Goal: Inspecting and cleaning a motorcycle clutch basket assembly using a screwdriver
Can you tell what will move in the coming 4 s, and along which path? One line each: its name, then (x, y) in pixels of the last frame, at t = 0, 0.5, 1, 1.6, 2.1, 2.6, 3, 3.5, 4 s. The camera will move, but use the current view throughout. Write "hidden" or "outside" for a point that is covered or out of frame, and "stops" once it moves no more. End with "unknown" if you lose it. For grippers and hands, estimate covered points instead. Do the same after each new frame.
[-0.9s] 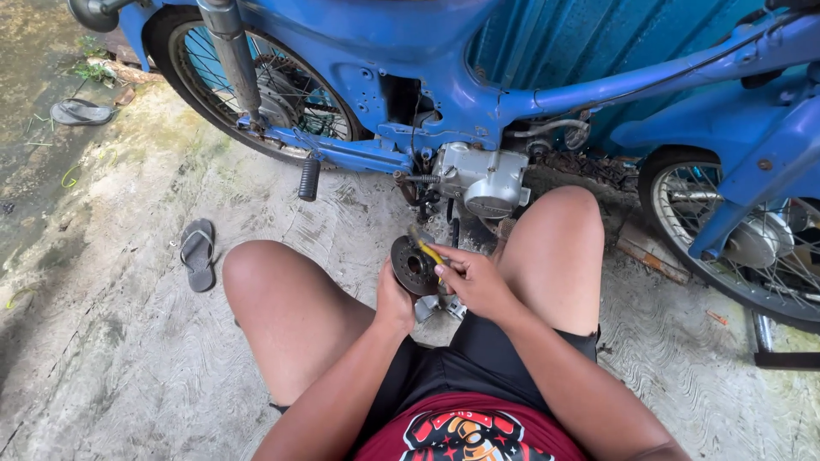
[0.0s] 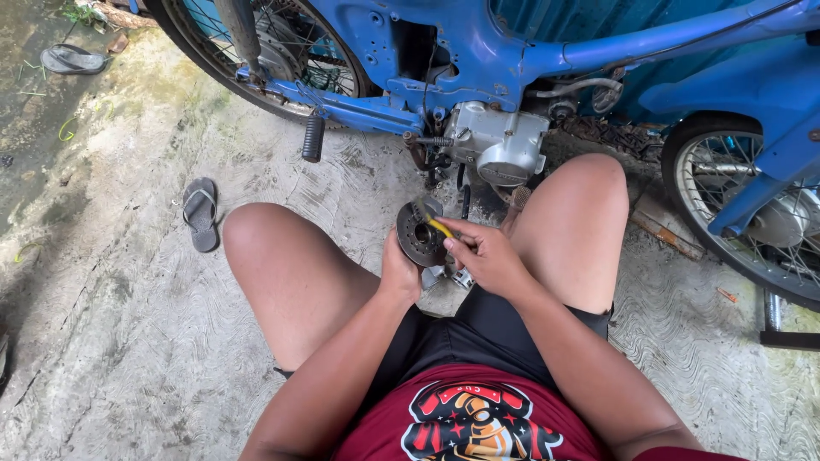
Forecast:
small yellow-handled brush: (437, 224) (436, 220) (443, 213) (433, 232) (430, 236) (430, 239) (446, 214) (444, 217) (443, 222)

